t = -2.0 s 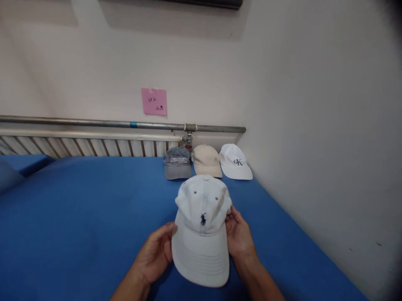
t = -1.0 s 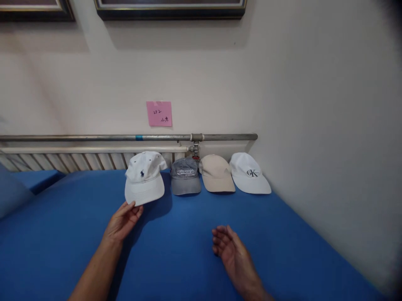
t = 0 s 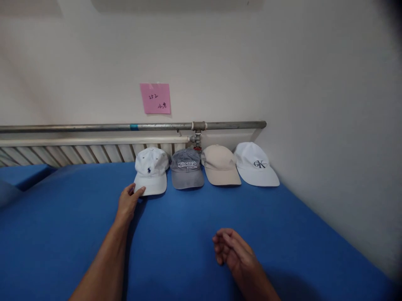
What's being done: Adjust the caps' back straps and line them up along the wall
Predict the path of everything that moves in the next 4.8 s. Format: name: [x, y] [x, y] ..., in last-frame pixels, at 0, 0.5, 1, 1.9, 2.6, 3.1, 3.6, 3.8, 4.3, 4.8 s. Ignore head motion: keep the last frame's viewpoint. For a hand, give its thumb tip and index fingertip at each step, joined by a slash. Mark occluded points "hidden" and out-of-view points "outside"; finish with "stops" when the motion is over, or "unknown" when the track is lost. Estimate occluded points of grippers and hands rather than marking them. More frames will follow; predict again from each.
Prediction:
dark navy baseball cap: hidden hidden hidden outside outside [25, 292] [231, 300] outside [196, 297] outside
left hand: [145, 187]/[138, 183] [152, 194]/[142, 182] [152, 191]/[143, 181] [111, 243]/[107, 235] outside outside [156, 258]/[153, 241] [158, 224]/[159, 219] [157, 229]/[153, 218] outside/[162, 284]
right hand: [223, 231]/[217, 236] [219, 233]/[215, 238] [215, 236]/[212, 241] outside outside outside [273, 273]/[261, 267] [244, 288]/[235, 260] [227, 264]/[216, 255] [236, 300]/[239, 294]

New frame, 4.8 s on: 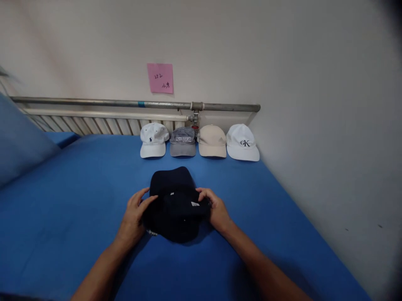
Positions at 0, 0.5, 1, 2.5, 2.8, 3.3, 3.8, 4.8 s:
dark navy baseball cap: [176, 206] [184, 201] [188, 190] [176, 188] [176, 188] [177, 192] stops
left hand: [147, 208]/[156, 195] [159, 205]/[164, 205] [170, 193]/[173, 192] [166, 196]/[169, 198] [166, 198]/[169, 196] [165, 200]/[165, 201] [165, 196]/[164, 198] [171, 199]/[168, 201]
right hand: [197, 206]/[200, 203] [202, 203]/[203, 204] [204, 196]/[205, 197] [192, 193]/[185, 195] [189, 196]/[183, 199] [185, 201]/[179, 209] [179, 203]/[175, 210] [176, 206]/[172, 212]

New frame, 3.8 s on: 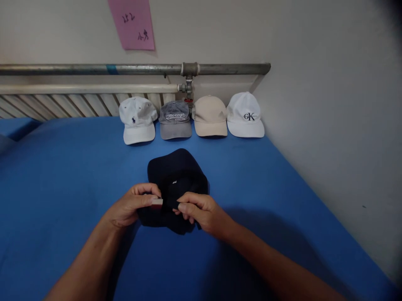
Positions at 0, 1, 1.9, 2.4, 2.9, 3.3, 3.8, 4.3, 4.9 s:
dark navy baseball cap: [176, 191] [180, 191] [180, 193] [181, 195] [185, 194] stops
left hand: [160, 199]/[158, 200] [168, 201]/[165, 203] [172, 203]/[165, 204] [176, 207]/[167, 210] [165, 190]/[172, 204] [166, 199]/[174, 204] [172, 221]/[167, 217] [169, 221]/[161, 229] [169, 224]/[160, 229]
right hand: [180, 204]/[175, 212] [176, 209]/[172, 216] [181, 214]/[180, 204] [182, 212]/[181, 207] [185, 217]/[180, 210] [184, 217]/[180, 204] [183, 217]/[182, 212] [182, 222]/[178, 214] [187, 225]/[180, 213]

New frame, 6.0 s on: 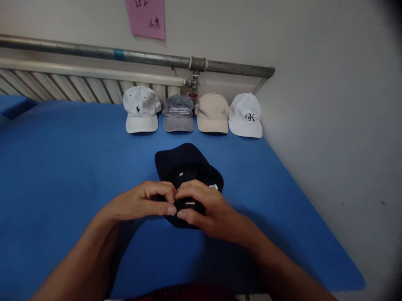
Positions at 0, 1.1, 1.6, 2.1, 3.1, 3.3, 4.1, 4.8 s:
left hand: [175, 209]/[168, 212] [170, 214]/[171, 215] [177, 214]/[170, 219] [183, 206]/[187, 204] [182, 185]/[184, 198] [182, 189]/[180, 191] [180, 198]/[168, 202] [175, 209]/[182, 198]
right hand: [180, 211]/[176, 202] [186, 208]/[184, 207] [192, 208]/[195, 207] [198, 190]/[199, 190] [189, 211]/[192, 214] [188, 206]/[191, 210] [185, 202]/[190, 208] [185, 203]/[179, 196]

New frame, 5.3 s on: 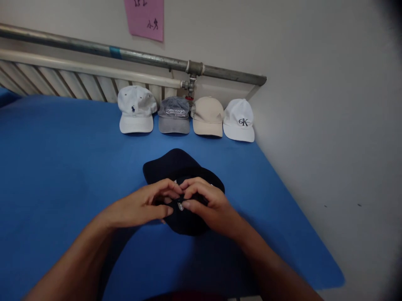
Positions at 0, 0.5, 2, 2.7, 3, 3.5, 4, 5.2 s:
left hand: [174, 211]/[182, 197] [176, 212]/[178, 216] [182, 191]/[181, 180] [184, 191]/[179, 180] [185, 192]/[180, 181] [185, 195]/[182, 183] [186, 193]/[181, 183] [181, 196]/[180, 183]
right hand: [185, 203]/[187, 203] [192, 196]/[197, 193] [198, 184]/[200, 184] [193, 194]/[191, 199] [194, 194]/[192, 202] [191, 196]/[190, 200] [190, 197]/[189, 203] [192, 198]/[184, 184]

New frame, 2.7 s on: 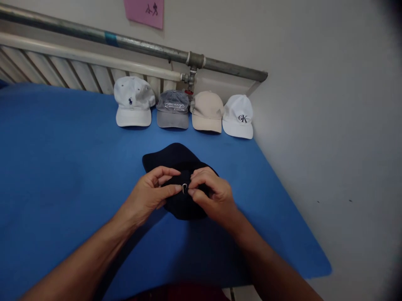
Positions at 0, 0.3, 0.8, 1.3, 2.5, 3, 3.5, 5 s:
left hand: [183, 185]/[179, 175] [184, 186]/[180, 176] [184, 189]/[181, 177] [185, 187]/[181, 177] [180, 190]/[180, 177] [180, 193]/[183, 184] [181, 191]/[186, 190] [177, 200]/[173, 204]
right hand: [193, 188]/[191, 193] [194, 188]/[192, 196] [191, 190]/[189, 194] [189, 191]/[189, 196] [191, 193]/[184, 178] [189, 196]/[184, 185] [190, 195]/[187, 193] [196, 203]/[192, 203]

